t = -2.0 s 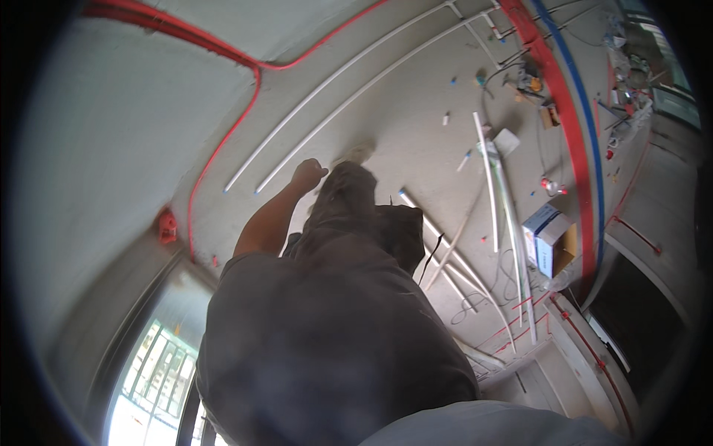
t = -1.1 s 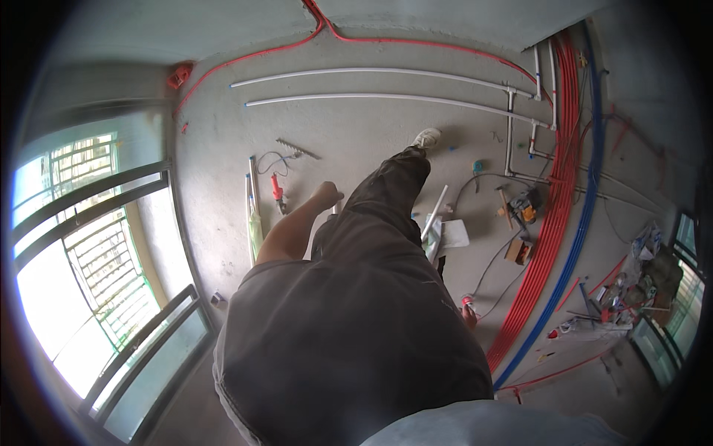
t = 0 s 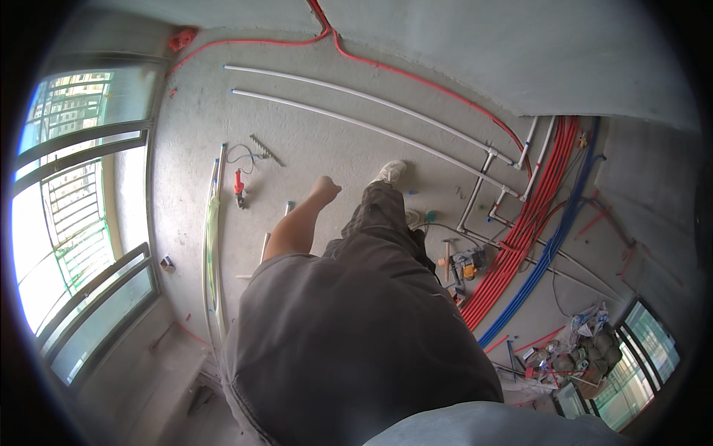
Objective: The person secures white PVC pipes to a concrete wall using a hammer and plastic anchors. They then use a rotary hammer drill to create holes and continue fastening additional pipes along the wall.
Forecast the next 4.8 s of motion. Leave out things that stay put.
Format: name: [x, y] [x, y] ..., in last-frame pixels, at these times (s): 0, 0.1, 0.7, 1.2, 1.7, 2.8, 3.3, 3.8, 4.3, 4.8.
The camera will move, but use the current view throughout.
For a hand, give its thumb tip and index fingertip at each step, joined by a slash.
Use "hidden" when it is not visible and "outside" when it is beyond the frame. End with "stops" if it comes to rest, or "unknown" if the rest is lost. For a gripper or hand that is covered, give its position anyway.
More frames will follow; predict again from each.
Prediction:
left hand: [337, 187]/[331, 191] [341, 189]/[334, 193] [354, 198]/[347, 200] [380, 159]/[371, 162] [386, 159]/[379, 161] [376, 152]/[369, 154] [428, 155]/[422, 152] [406, 171]/[402, 168] [358, 164]/[356, 165] [352, 178]/[346, 179]
right hand: [436, 310]/[439, 306] [439, 313]/[442, 308] [434, 307]/[432, 305] [441, 296]/[440, 296] [474, 294]/[471, 294] [423, 314]/[419, 313] [406, 298]/[399, 298] [466, 253]/[466, 254] [478, 264]/[484, 257] [476, 264]/[481, 262]

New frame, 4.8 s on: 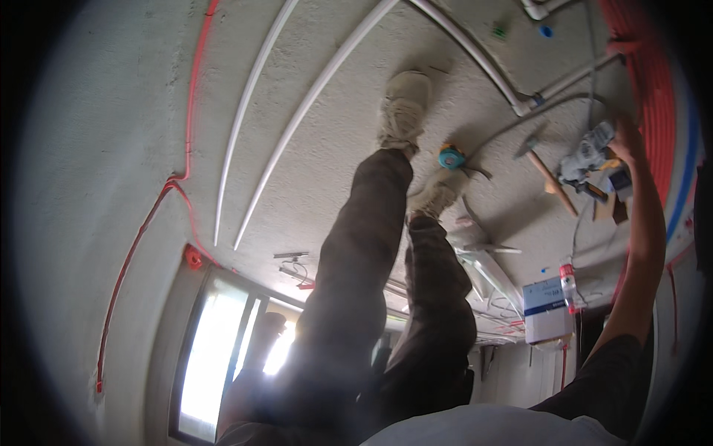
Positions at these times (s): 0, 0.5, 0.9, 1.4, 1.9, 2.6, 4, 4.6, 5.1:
gray and orange rotary hammer drill: [593, 156] [575, 253] [498, 361] [266, 410] [247, 317] [260, 157] [244, 81] [231, 74] [234, 67]
left hand: [279, 322]/[281, 323] [306, 348]/[307, 346] [303, 347]/[305, 340] [278, 393]/[256, 377] [259, 276]/[252, 229] [278, 132]/[277, 131] [277, 80]/[279, 76] [272, 73]/[277, 71] [271, 63]/[281, 65]
right hand: [610, 130]/[614, 116] [557, 292]/[565, 283] [483, 427]/[497, 415] outside [204, 422]/[197, 403] [178, 277]/[187, 246] [172, 175]/[178, 149] [166, 153]/[166, 150] [175, 127]/[186, 95]

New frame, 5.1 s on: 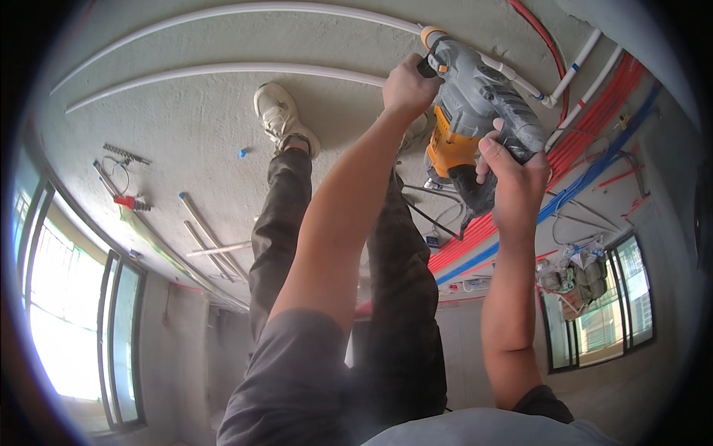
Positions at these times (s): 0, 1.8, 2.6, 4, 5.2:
gray and orange rotary hammer drill: [474, 103] [460, 82] [451, 74] [448, 181] [405, 165]
left hand: [440, 80]/[423, 69] [437, 66]/[411, 64] [430, 60]/[402, 56] [419, 140]/[412, 130] [389, 134]/[385, 127]
right hand: [488, 139]/[494, 120] [467, 108]/[475, 107] [452, 94]/[461, 95] [448, 262]/[460, 240] [408, 216]/[418, 199]

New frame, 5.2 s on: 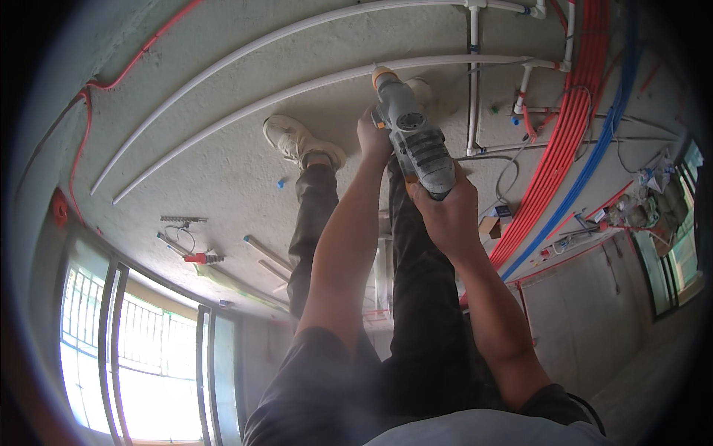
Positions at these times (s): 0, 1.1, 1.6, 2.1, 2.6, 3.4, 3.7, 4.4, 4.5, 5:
gray and orange rotary hammer drill: [411, 135] [407, 117] [397, 113] [395, 112] [400, 101] [433, 141] [364, 193] [144, 256] [142, 243] [145, 186]
left hand: [392, 113]/[388, 108] [386, 104]/[381, 102] [386, 98]/[382, 99] [386, 95]/[381, 99] [381, 94]/[380, 96] [405, 123]/[392, 113] [352, 169]/[354, 157] [160, 220]/[162, 212] [161, 205]/[163, 199] [162, 159]/[167, 152]
right hand: [416, 185]/[424, 163] [408, 157]/[419, 141] [396, 157]/[408, 136] [392, 152]/[404, 133] [400, 137]/[412, 119] [432, 205]/[445, 184] [354, 299]/[370, 270] [137, 310]/[132, 288] [129, 297]/[124, 275] [123, 241]/[123, 223]

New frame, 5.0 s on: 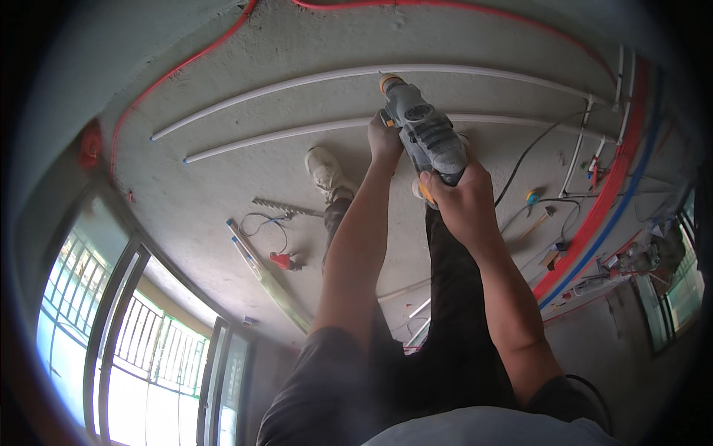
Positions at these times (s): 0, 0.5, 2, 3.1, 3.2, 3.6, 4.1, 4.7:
gray and orange rotary hammer drill: [423, 130] [426, 119] [448, 91] [447, 89] [447, 88] [446, 88] [445, 88] [409, 80]
left hand: [405, 117]/[404, 113] [409, 106]/[408, 105] [430, 89]/[423, 91] [431, 85]/[416, 91] [431, 85]/[415, 91] [429, 85]/[414, 90] [423, 86]/[411, 88] [414, 80]/[410, 77]
right hand: [428, 173]/[438, 150] [423, 157]/[436, 141] [456, 103]/[458, 90] [439, 104]/[447, 100] [435, 103]/[444, 101] [432, 101]/[443, 105] [426, 102]/[434, 99] [418, 106]/[432, 95]

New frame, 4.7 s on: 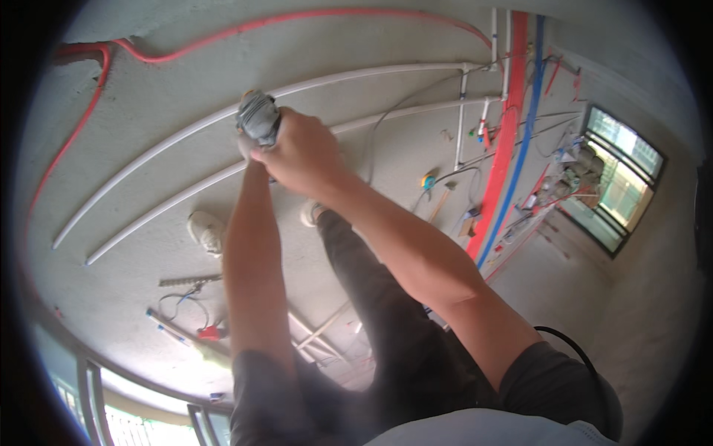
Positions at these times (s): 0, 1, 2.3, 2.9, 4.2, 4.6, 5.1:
gray and orange rotary hammer drill: [257, 117] [305, 214] [311, 188] [306, 187] [296, 180] [308, 172] [323, 227]
left hand: [267, 112]/[263, 109] [299, 197]/[296, 195] [294, 182]/[289, 180] [293, 179]/[291, 180] [288, 172]/[289, 175] [291, 168]/[289, 170] [306, 209]/[295, 201]
right hand: [263, 149]/[278, 130] [327, 259]/[330, 240] [316, 230]/[320, 209] [310, 228]/[316, 208] [293, 221]/[302, 207] [297, 208]/[306, 197] [326, 309]/[333, 283]

